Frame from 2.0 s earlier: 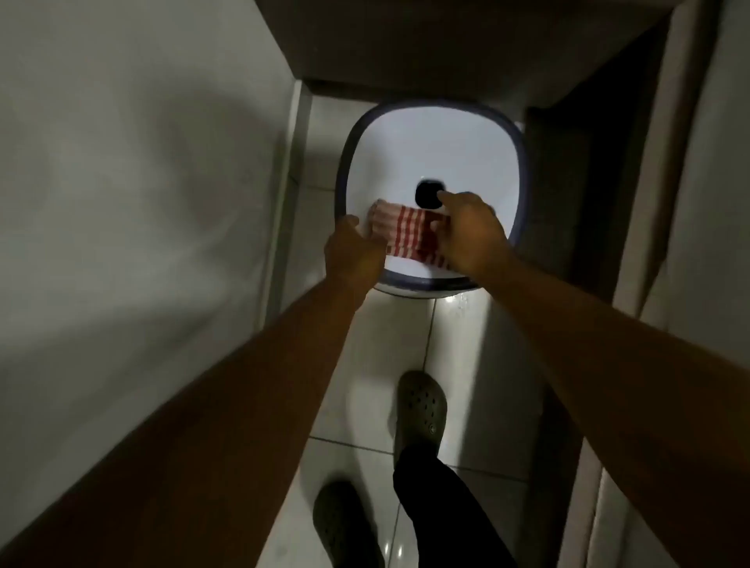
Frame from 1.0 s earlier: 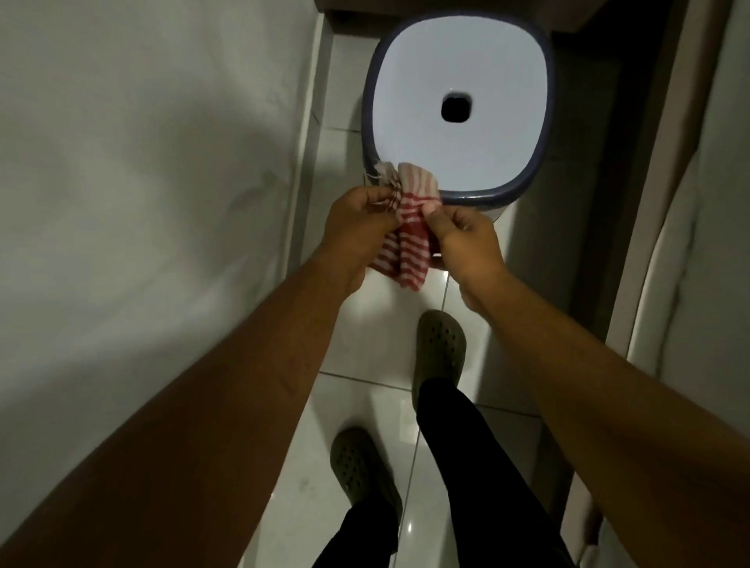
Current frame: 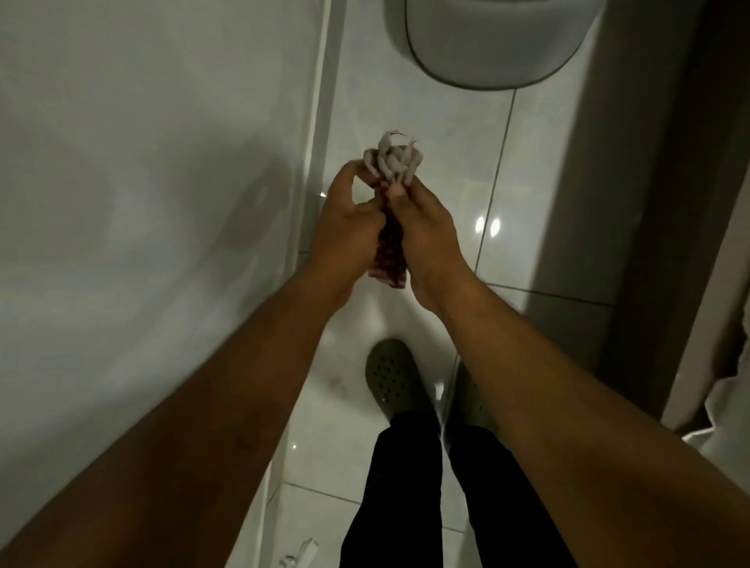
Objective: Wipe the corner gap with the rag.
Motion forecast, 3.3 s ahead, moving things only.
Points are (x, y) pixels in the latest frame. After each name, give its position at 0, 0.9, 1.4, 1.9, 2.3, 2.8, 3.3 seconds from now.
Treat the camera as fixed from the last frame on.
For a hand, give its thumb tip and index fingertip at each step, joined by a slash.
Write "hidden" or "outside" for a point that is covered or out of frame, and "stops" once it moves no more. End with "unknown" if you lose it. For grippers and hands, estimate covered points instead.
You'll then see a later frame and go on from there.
red and white checkered rag: (391, 211) (315, 250) (308, 266) (306, 287) (312, 289) (308, 277) (306, 312)
left hand: (394, 197)/(385, 165) (289, 229)/(294, 183) (291, 232)/(297, 192) (291, 234)/(296, 193) (290, 250)/(293, 209) (288, 256)/(293, 218) (288, 258)/(293, 216)
right hand: (399, 186)/(384, 174) (313, 246)/(317, 234) (308, 272)/(310, 261) (309, 287)/(303, 281) (315, 287)/(308, 289) (310, 286)/(306, 272) (307, 312)/(298, 304)

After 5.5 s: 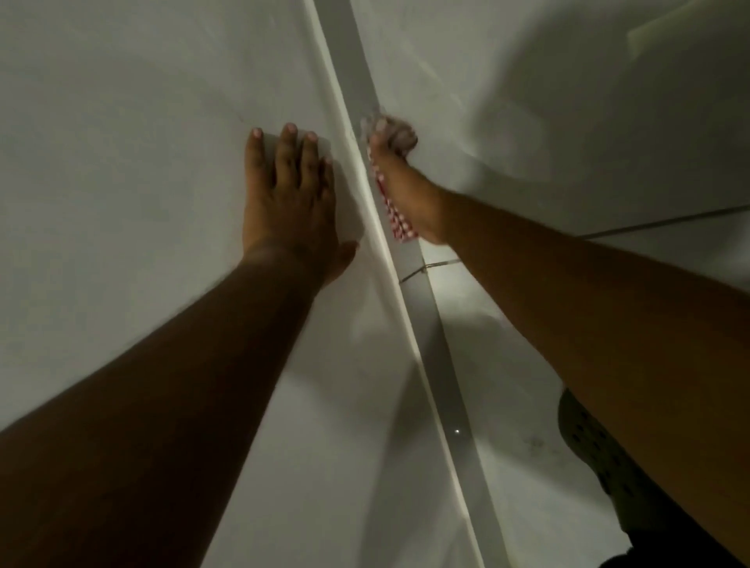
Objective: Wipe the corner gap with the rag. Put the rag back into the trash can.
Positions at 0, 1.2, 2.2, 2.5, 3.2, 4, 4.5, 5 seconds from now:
red and white checkered rag: (387, 178) (371, 158) (422, 306) (449, 396) (447, 383) (443, 351) (499, 404) hidden
left hand: (362, 232)/(330, 143) (365, 230)/(334, 148) (386, 322)/(358, 241) (400, 334)/(374, 258) (390, 334)/(377, 277) (442, 320)/(428, 338) (466, 394)/(485, 381) unknown
right hand: (371, 141)/(381, 164) (382, 121)/(359, 148) (438, 268)/(413, 274) (460, 366)/(437, 364) (431, 377)/(434, 354) (439, 334)/(433, 344) (495, 354)/(488, 330) unknown

